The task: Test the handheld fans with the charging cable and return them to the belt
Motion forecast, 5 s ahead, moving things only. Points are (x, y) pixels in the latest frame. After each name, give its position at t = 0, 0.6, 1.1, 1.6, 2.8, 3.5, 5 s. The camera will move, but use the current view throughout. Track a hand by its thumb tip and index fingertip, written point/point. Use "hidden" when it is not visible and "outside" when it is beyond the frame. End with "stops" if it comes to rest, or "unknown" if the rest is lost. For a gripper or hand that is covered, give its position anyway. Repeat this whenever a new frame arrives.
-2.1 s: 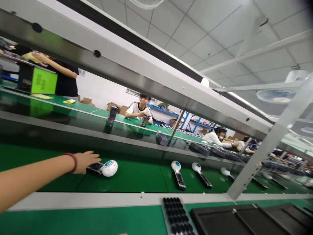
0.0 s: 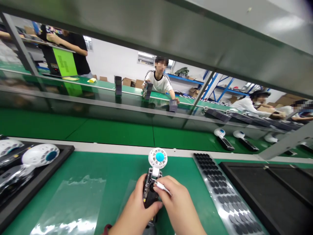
white and black handheld fan: (154, 180) (153, 178) (154, 177) (154, 177) (149, 183) (145, 180) (146, 179)
white charging cable: (162, 187) (157, 187) (158, 187) (157, 188) (172, 175) (167, 182) (157, 185)
left hand: (155, 201)/(149, 174) (155, 199)/(148, 175) (154, 199)/(148, 176) (154, 199)/(149, 176) (151, 185)/(147, 174) (143, 177)/(147, 171) (145, 177)/(148, 171)
right hand: (157, 188)/(152, 189) (160, 188)/(150, 188) (160, 187)/(151, 189) (160, 188)/(152, 190) (171, 170)/(168, 179) (162, 181)/(165, 188) (156, 184)/(159, 196)

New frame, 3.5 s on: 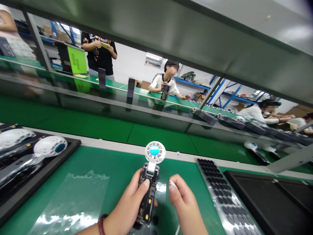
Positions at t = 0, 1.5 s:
white charging cable: (172, 185) (161, 187)
right hand: (167, 183)/(169, 191) (161, 186)/(163, 199)

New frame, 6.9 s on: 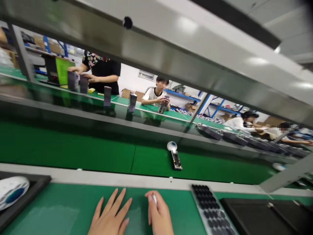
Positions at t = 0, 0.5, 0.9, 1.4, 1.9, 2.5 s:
white charging cable: (155, 198) (133, 221) (123, 217) (130, 204) (133, 203) (131, 211)
left hand: (125, 218)/(132, 201) (114, 216)/(130, 205) (114, 217)/(127, 207) (112, 214)/(128, 204) (113, 213)/(128, 203) (116, 213)/(129, 201)
right hand: (150, 195)/(144, 200) (133, 225)/(123, 231) (121, 218)/(116, 226) (127, 202)/(123, 211) (126, 202)/(126, 209) (125, 209)/(120, 222)

